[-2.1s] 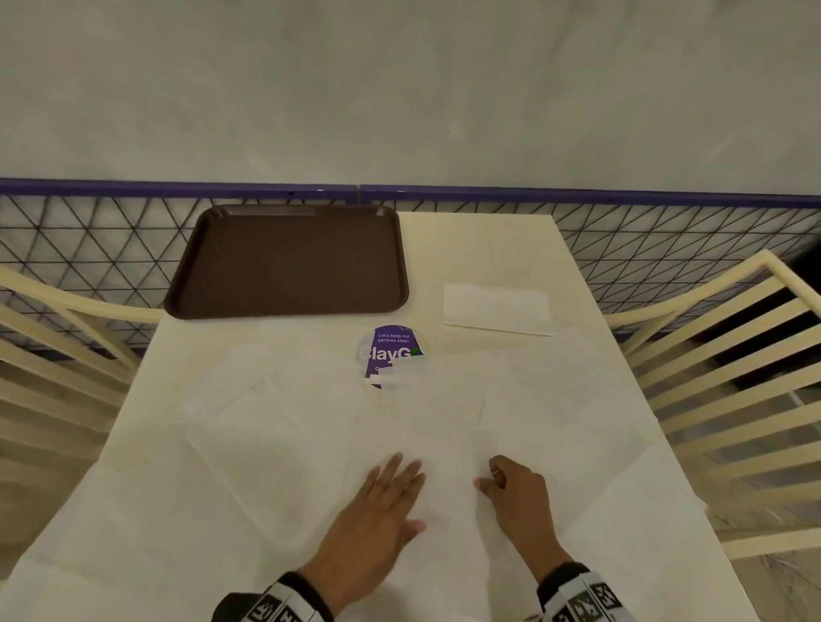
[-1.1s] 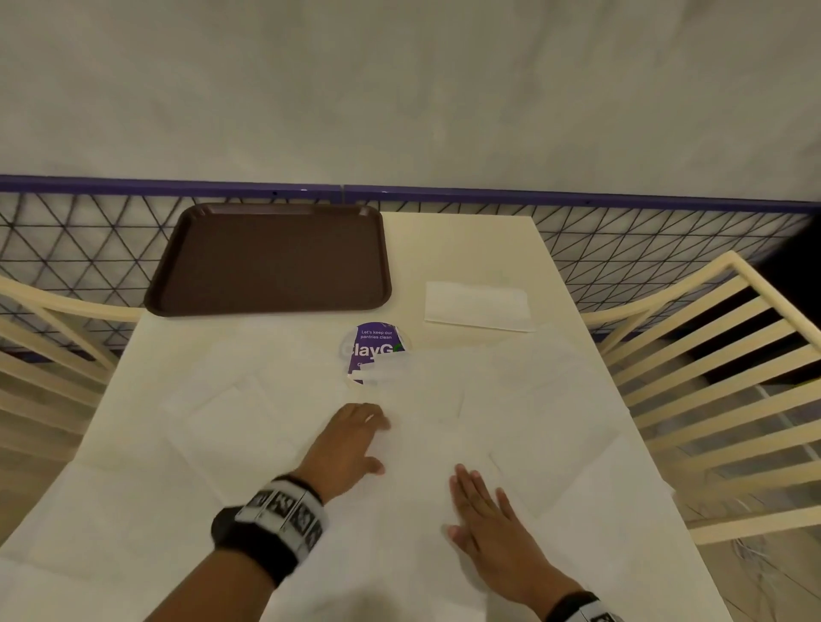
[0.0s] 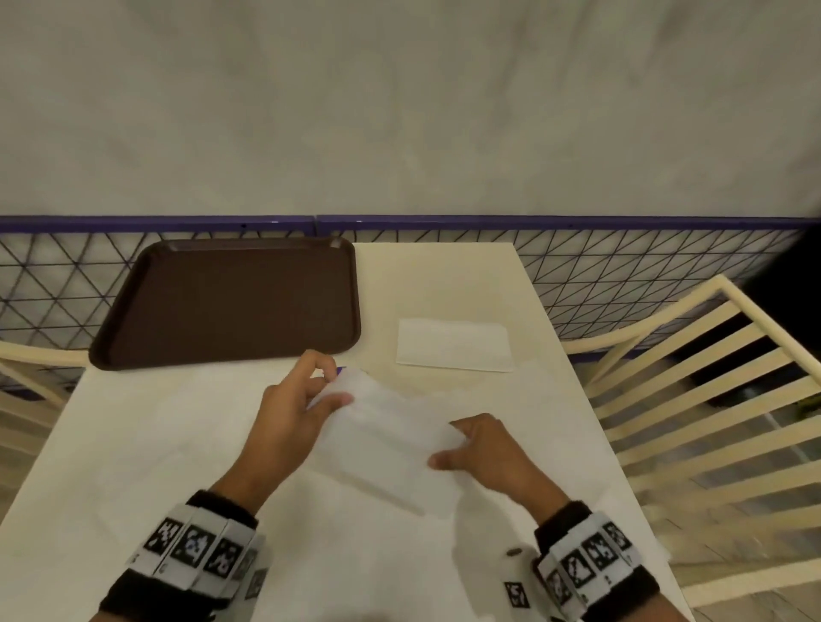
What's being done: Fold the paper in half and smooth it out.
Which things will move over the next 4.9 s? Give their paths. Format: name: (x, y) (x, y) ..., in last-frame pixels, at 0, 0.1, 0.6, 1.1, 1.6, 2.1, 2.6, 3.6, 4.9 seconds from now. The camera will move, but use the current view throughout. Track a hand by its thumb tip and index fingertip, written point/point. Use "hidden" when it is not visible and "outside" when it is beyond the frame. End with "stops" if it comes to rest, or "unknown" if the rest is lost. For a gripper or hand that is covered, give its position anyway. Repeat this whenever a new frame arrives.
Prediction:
white paper napkin: (389, 442) (411, 411) (457, 336) (448, 341) stops
white paper napkin: hidden hidden hidden hidden hidden (206, 507) (173, 521) (240, 518) (350, 563)
left hand: (350, 390)/(337, 386) (352, 378)/(363, 380) (391, 326)/(415, 330) (408, 349)/(405, 330) (258, 415)/(276, 404) (166, 491)/(164, 453) (158, 453)/(164, 451) (189, 482)/(136, 436) (343, 601)/(347, 555)
right hand: (426, 463)/(427, 447) (459, 424)/(456, 404) (493, 333)/(518, 335) (491, 340)/(498, 342) (527, 339)/(527, 339) (417, 513)/(413, 475) (304, 606)/(307, 555) (378, 483)/(371, 475) (405, 527)/(430, 544)

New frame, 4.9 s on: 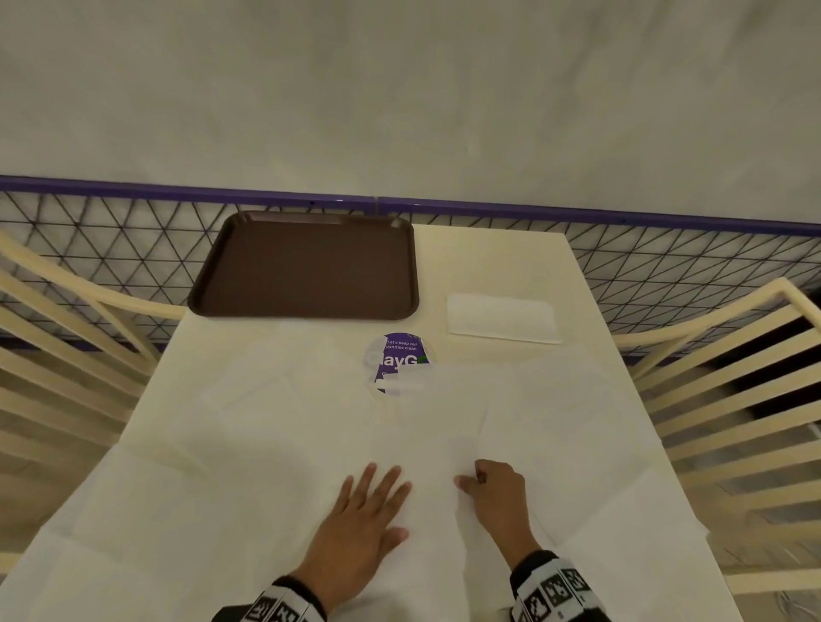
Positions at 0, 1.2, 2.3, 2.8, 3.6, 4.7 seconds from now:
white paper napkin: (413, 490) (412, 472) (415, 464) (467, 409) (516, 301) (500, 315)
left hand: (401, 526)/(402, 492) (375, 475)/(387, 425) (372, 453)/(353, 458) (411, 364)/(433, 350) (458, 321)/(459, 310) (313, 389)/(296, 355)
right hand: (455, 475)/(480, 488) (455, 516)/(457, 471) (444, 533)/(443, 475) (466, 450)/(460, 431) (541, 322)/(562, 326) (520, 403)/(516, 385)

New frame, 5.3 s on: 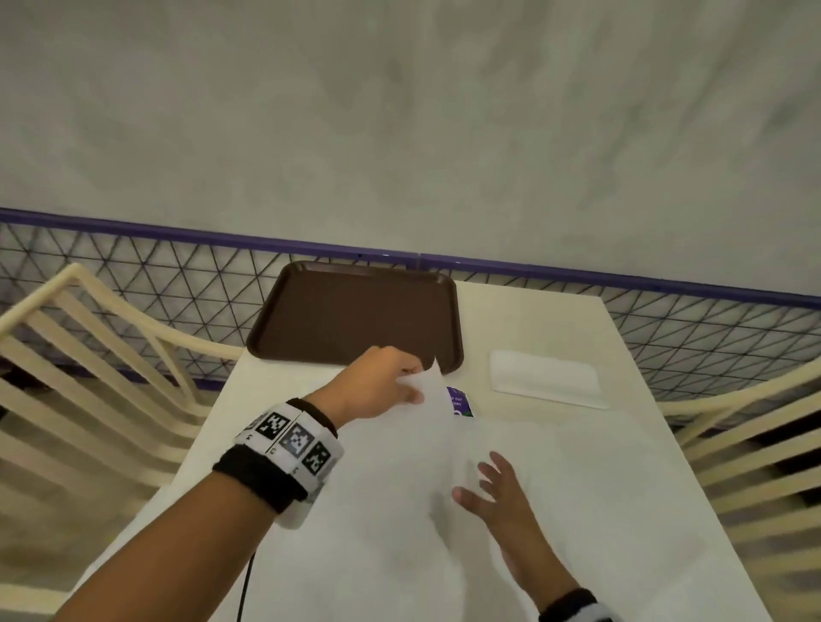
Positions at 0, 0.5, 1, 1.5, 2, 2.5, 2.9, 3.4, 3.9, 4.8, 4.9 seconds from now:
white paper napkin: (398, 436) (468, 392) (452, 579) (451, 537) (453, 548) (452, 551) (459, 545) (462, 533) (509, 487) (560, 363) (556, 372)
left hand: (424, 396)/(417, 390) (404, 360)/(397, 357) (362, 596)/(404, 576) (389, 525)/(376, 515) (437, 602)/(442, 546) (426, 590)/(428, 535) (424, 516)/(410, 518) (409, 506)/(407, 490) (517, 451)/(518, 451) (510, 367)/(514, 358) (509, 378)/(508, 367)
right hand: (443, 496)/(481, 452) (530, 400)/(528, 378) (520, 618)/(516, 603) (504, 540)/(526, 550) (505, 537)/(524, 550) (469, 595)/(474, 544) (520, 611)/(500, 540) (512, 602)/(500, 543) (495, 498)/(491, 452) (587, 374)/(616, 378) (582, 383)/(609, 387)

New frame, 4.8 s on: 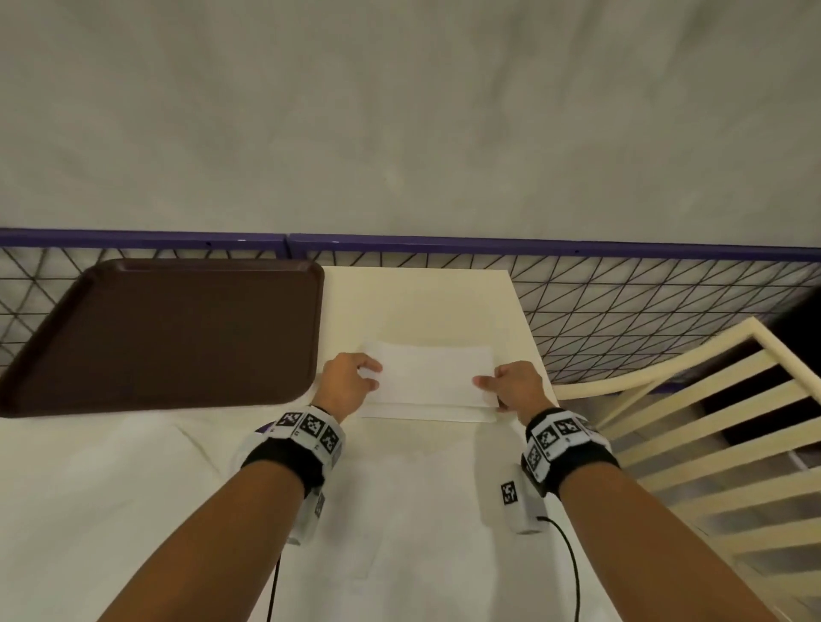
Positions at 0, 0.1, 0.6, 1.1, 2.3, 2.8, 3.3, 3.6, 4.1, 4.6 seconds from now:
white paper napkin: (430, 376) (429, 385) (418, 395) stops
white paper napkin: hidden hidden hidden (155, 491) outside outside outside outside outside outside
left hand: (374, 382)/(380, 370) (376, 396)/(378, 379) (321, 410)/(335, 391) (90, 481)/(61, 450) outside (43, 546)/(48, 533) outside outside outside/(184, 620) outside
right hand: (473, 380)/(502, 387) (469, 389)/(496, 396) (486, 388)/(503, 375) (439, 616)/(466, 572) outside/(102, 475) (226, 551)/(242, 526) outside outside outside outside

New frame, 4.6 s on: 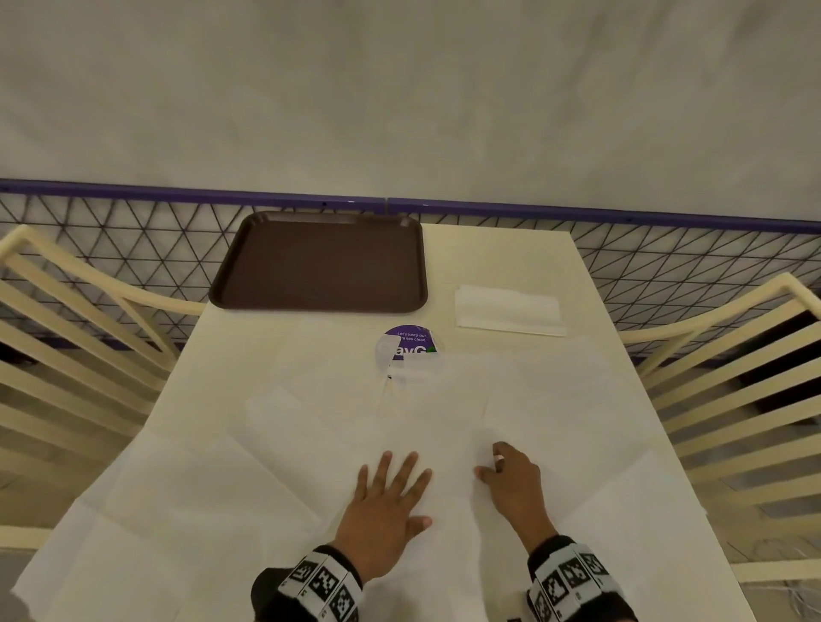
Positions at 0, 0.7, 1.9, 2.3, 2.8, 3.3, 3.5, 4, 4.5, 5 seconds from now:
white paper napkin: (427, 464) (426, 463) (443, 421) (471, 346) (510, 302) (508, 308) stops
white paper napkin: hidden hidden hidden hidden hidden hidden (294, 432) (293, 456) (299, 459) (297, 431)
left hand: (428, 507)/(421, 467) (389, 472)/(372, 451) (415, 410)/(411, 391) (446, 303)/(432, 276) (460, 299)/(470, 295) (458, 312)/(465, 297) (435, 317)/(439, 300) (262, 442)/(243, 410) (283, 433)/(261, 402) (331, 400)/(330, 394)
right hand: (479, 465)/(489, 456) (476, 524)/(474, 469) (474, 455)/(514, 396) (494, 388)/(497, 377) (549, 306)/(566, 306) (551, 315)/(561, 313) (568, 320)/(573, 301) (509, 399)/(503, 381) (418, 513)/(403, 495) (345, 452)/(373, 370)

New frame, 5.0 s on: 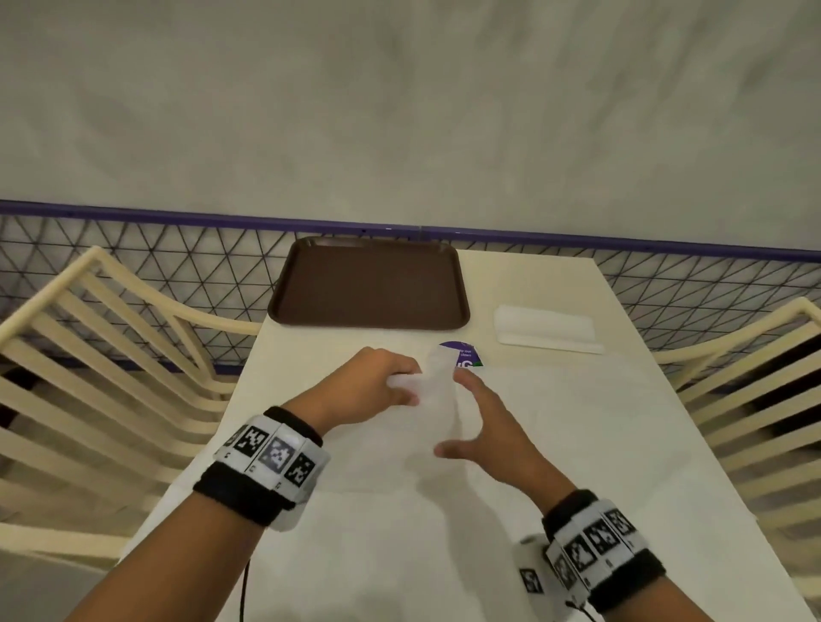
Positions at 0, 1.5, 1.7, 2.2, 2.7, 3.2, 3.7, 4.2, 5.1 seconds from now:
white paper napkin: (391, 426) (484, 499) (474, 447) (475, 456) (479, 457) (478, 458) (479, 459) (493, 415) (521, 403)
left hand: (418, 399)/(417, 394) (400, 491)/(431, 478) (418, 451)/(411, 444) (481, 507)/(480, 471) (498, 511)/(485, 467) (440, 471)/(438, 436) (436, 451)/(435, 430) (471, 417)/(482, 381) (494, 395)/(484, 371)
right hand: (431, 448)/(448, 374) (543, 508)/(534, 498) (526, 451)/(541, 450) (524, 458)/(531, 447) (485, 507)/(470, 462) (533, 508)/(514, 463) (525, 515)/(521, 486) (492, 430)/(489, 372) (535, 405)/(528, 394)

